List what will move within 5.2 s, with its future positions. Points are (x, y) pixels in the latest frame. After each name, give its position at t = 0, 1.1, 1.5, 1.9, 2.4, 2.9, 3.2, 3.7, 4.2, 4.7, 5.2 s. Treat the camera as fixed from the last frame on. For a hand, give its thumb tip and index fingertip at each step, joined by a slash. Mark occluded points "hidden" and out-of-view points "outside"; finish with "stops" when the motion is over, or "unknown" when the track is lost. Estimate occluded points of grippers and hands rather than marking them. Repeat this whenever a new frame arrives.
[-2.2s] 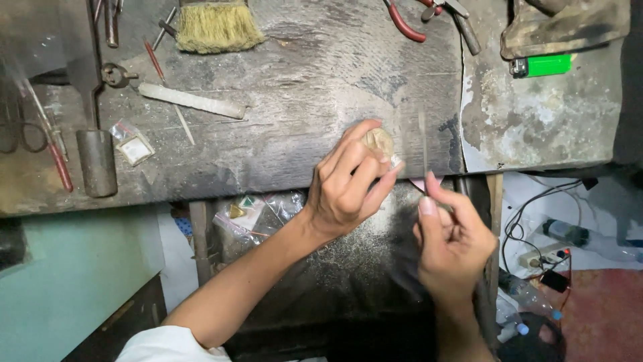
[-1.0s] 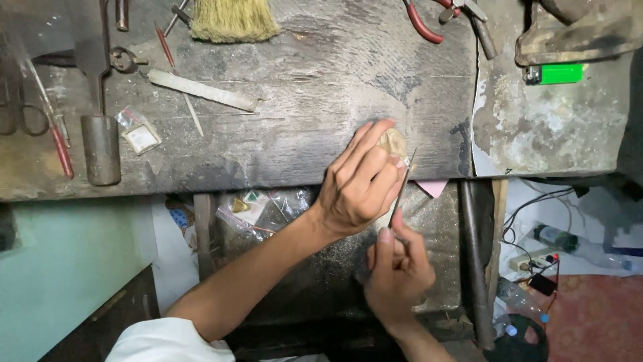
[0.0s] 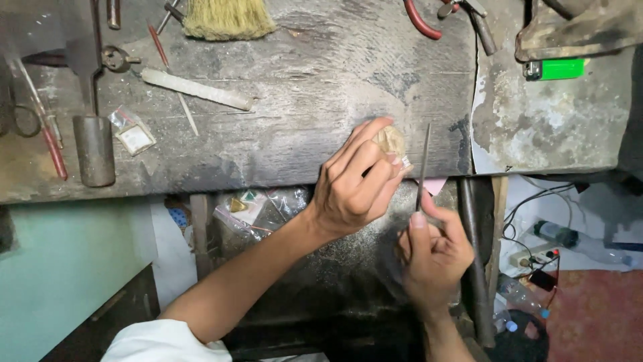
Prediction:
needle file with red handle: (421, 183) (396, 178) (391, 189) (381, 208) (379, 206) (397, 185) (399, 192) (404, 180) (452, 150) (467, 164) (460, 162)
silver ring with square face: (404, 162) (396, 162) (398, 162) (398, 162) (399, 164) (398, 164) (398, 163) (397, 162) (406, 162) (416, 195) (416, 192)
left hand: (401, 160)/(381, 179) (391, 158)/(382, 176) (402, 161)/(386, 175) (401, 162)/(386, 177) (395, 161)/(387, 176) (397, 163)/(384, 176) (399, 161)/(382, 176) (400, 159)/(391, 166) (406, 166)/(396, 165) (417, 197)/(427, 185) (414, 196)/(424, 167)
right hand: (417, 217)/(419, 200) (400, 214)/(397, 209) (392, 225)/(391, 210) (383, 236)/(387, 219) (380, 234)/(383, 218) (398, 214)/(398, 204) (403, 219)/(402, 207) (412, 205)/(410, 194) (437, 185)/(456, 152) (416, 196)/(419, 195) (410, 196)/(414, 195)

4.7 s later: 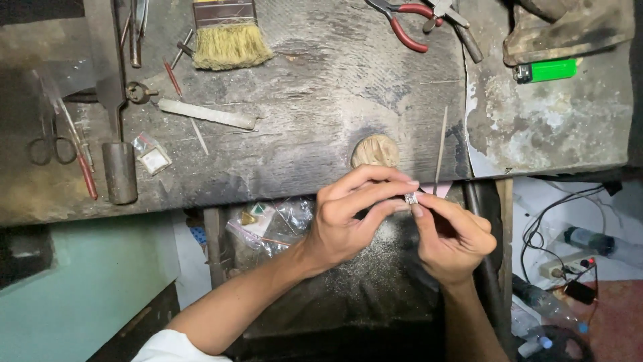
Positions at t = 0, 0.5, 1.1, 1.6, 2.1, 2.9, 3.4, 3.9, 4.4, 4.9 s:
needle file with red handle: (439, 164) (435, 163) (435, 162) (433, 160) (426, 162) (434, 161) stops
silver ring with square face: (411, 199) (410, 196) (411, 197) (409, 194) (404, 183) (379, 214) (354, 216) (349, 224) (344, 231) (343, 231)
paintbrush with yellow handle: (227, 26) (227, 26) (227, 26) (227, 26) (227, 26) (227, 26) (217, 24) (278, 116) (406, 211) (368, 251)
left hand: (407, 200)/(415, 188) (404, 199)/(409, 170) (403, 198)/(407, 169) (399, 195)/(405, 164) (386, 185)/(403, 165) (385, 215)/(391, 181) (355, 219)/(352, 184) (356, 229)/(351, 194) (344, 235)/(351, 215) (329, 234)/(359, 239)
right hand: (415, 202)/(418, 200) (410, 202)/(413, 201) (408, 199)/(411, 197) (404, 199)/(408, 199) (421, 186)/(419, 181) (436, 148)/(443, 140) (209, 34)/outside (288, 134)/(290, 76) (422, 233)/(429, 207) (372, 263)/(371, 238)

